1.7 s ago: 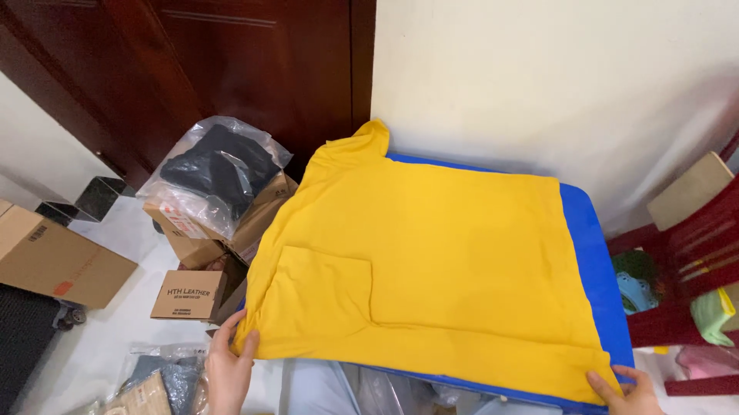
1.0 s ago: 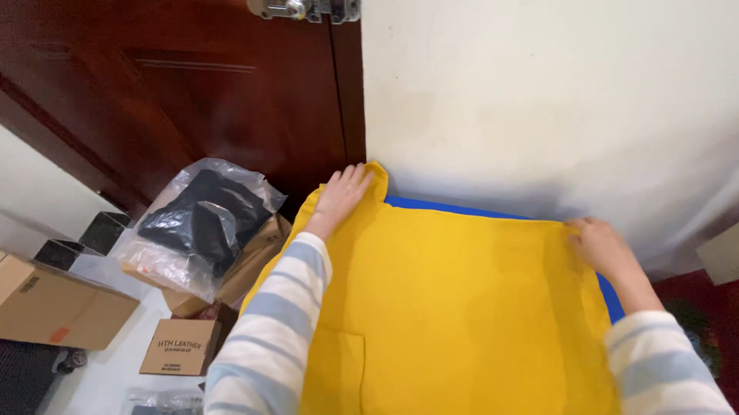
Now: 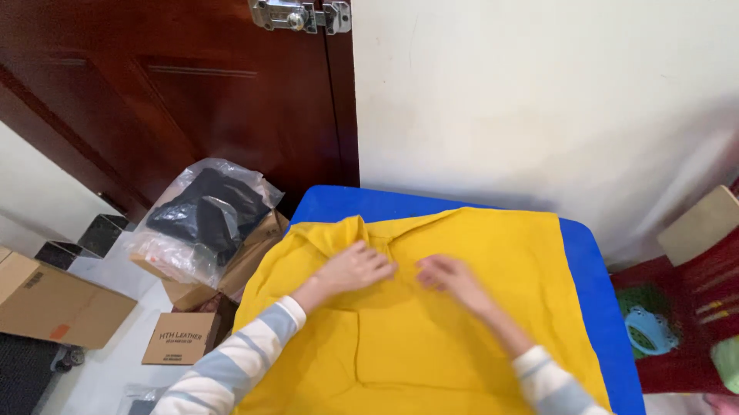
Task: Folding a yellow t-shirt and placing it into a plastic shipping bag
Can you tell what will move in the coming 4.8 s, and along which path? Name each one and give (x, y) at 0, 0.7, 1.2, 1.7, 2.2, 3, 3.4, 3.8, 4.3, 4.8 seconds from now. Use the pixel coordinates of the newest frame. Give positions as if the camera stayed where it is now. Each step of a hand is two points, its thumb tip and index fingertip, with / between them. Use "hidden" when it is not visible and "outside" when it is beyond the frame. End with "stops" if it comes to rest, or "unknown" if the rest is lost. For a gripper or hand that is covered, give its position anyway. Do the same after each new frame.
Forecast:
yellow t-shirt: (427, 317) (419, 325) (421, 324) (430, 325) (426, 318) (428, 332) (429, 331) (431, 328) (425, 330) (417, 335)
left hand: (390, 270)/(384, 271) (334, 271)/(335, 264) (310, 257)/(300, 272) (304, 214)/(297, 216) (321, 233)/(298, 206) (306, 271)/(275, 250) (292, 273)/(288, 254) (303, 230)/(299, 230) (282, 234)/(271, 229) (309, 318)/(313, 284)
right hand: (425, 265)/(420, 265) (399, 287)/(396, 287) (388, 284)/(393, 288) (381, 264)/(385, 262) (545, 226)/(546, 213) (564, 278)/(562, 274) (569, 287)/(556, 278) (486, 273)/(483, 267) (488, 271)/(486, 267) (558, 270)/(559, 264)

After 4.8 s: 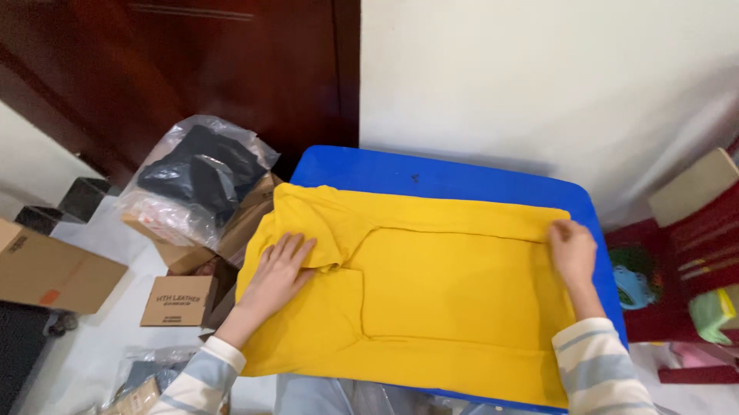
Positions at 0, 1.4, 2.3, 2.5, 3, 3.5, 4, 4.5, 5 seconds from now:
yellow t-shirt: (416, 290) (426, 297) (424, 295) (423, 295) (423, 293) (427, 300) (420, 308) (426, 294) (427, 292)
left hand: (311, 274)/(314, 241) (310, 260)/(304, 256) (311, 305)/(307, 293) (320, 323)/(335, 284) (319, 274)/(331, 267) (317, 342)/(342, 289) (267, 251)/(268, 242) (289, 203)/(271, 216) (273, 199)/(264, 204)
right hand: (552, 228)/(554, 223) (578, 255)/(589, 249) (371, 310)/(364, 291) (368, 315)/(367, 294) (350, 322)/(348, 312) (340, 378)/(317, 355) (353, 375)/(322, 373) (581, 228)/(580, 228) (560, 222)/(569, 229)

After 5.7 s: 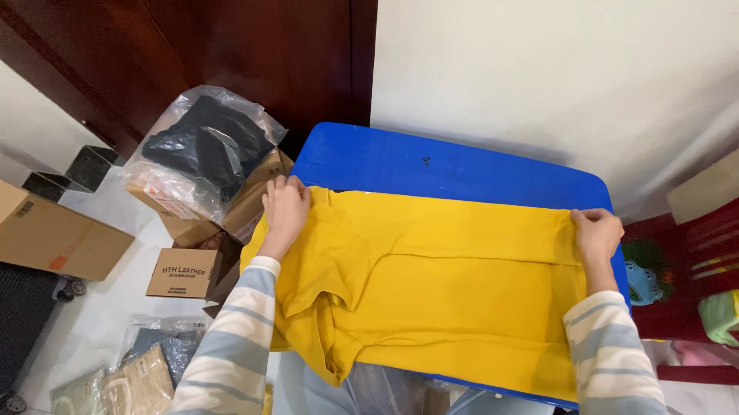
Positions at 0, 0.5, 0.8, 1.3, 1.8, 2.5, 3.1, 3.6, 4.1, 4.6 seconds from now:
yellow t-shirt: (430, 280) (434, 280) (425, 277) (421, 293) (417, 299) (425, 283) (429, 267) (425, 260) (421, 263) (422, 267)
left hand: (303, 189)/(301, 192) (293, 184)/(288, 184) (288, 276)/(298, 266) (305, 372)/(317, 363) outside/(285, 389) (277, 327)/(272, 302) (310, 214)/(306, 200) (339, 263)/(327, 235) (275, 273)/(242, 251) (246, 281)/(241, 265)
right hand: (575, 210)/(579, 215) (574, 217)/(581, 216) (478, 288)/(477, 278) (320, 391)/(316, 377) (409, 382)/(406, 352) (612, 337)/(608, 332) (591, 283)/(596, 275) (578, 276)/(588, 271) (577, 274)/(603, 291) (573, 284)/(587, 297)

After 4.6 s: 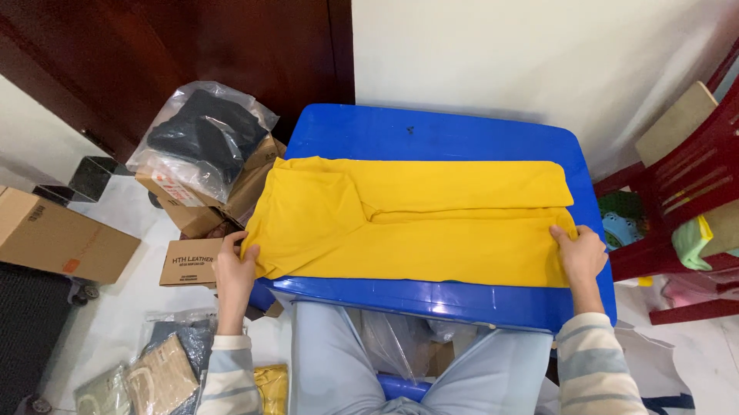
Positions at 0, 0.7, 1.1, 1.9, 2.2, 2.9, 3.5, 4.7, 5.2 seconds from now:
left hand: (254, 248)/(247, 235) (306, 269)/(312, 263) (345, 246)/(343, 236) (361, 206)/(364, 206) (375, 217)/(364, 208) (351, 164)/(353, 159) (413, 186)/(396, 164) (430, 197)/(428, 174) (430, 196)/(427, 175)
right hand: (554, 226)/(568, 238) (562, 263)/(574, 267) (582, 233)/(584, 238) (567, 219)/(572, 222) (567, 210)/(573, 215) (549, 210)/(549, 196) (466, 185)/(471, 166) (561, 208)/(564, 197) (562, 206)/(566, 205)

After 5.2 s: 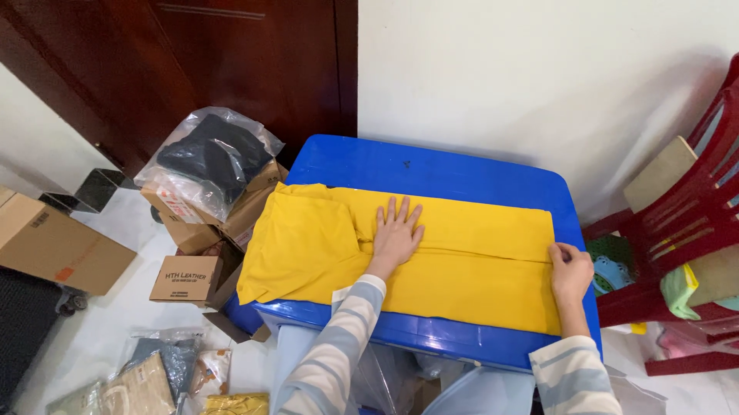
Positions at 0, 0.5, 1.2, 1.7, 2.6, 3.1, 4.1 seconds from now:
left hand: (423, 227)/(421, 206) (420, 226)/(415, 215) (272, 189)/(266, 201) (271, 186)/(275, 186) (274, 182)/(272, 187) (267, 208)/(258, 216) (235, 253)/(235, 252)
right hand: (551, 245)/(555, 244) (543, 217)/(552, 217) (547, 217)/(550, 215) (547, 215)/(550, 217) (547, 216)/(551, 220) (551, 216)/(562, 222) (554, 269)/(570, 270)

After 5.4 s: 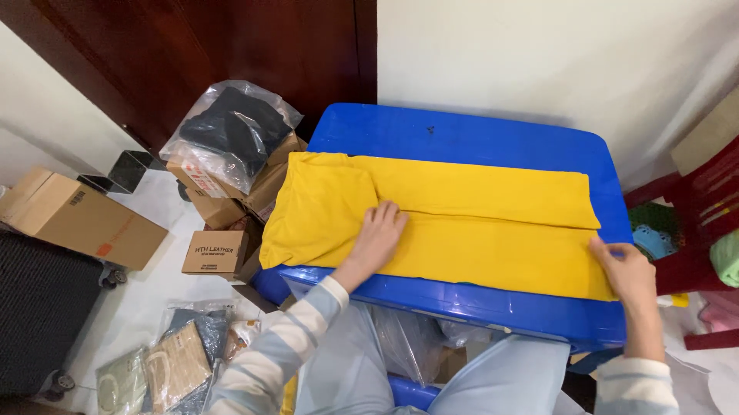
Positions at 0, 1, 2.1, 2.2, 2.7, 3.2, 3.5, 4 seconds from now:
yellow t-shirt: (436, 222) (438, 223) (432, 223) (430, 222) (436, 221) (401, 215) (398, 215) (391, 213)
left hand: (390, 230)/(404, 215) (450, 229)/(442, 201) (541, 290)/(545, 284) (590, 307)/(590, 298) (594, 281)/(609, 267) (495, 260)/(498, 256) (479, 263)/(485, 259) (449, 254)/(451, 251)
right hand: (593, 239)/(602, 252) (549, 209)/(573, 195) (585, 180)/(596, 180) (575, 182)/(593, 185) (565, 174)/(588, 162) (472, 167)/(477, 148) (460, 170)/(463, 155) (440, 165)/(442, 150)

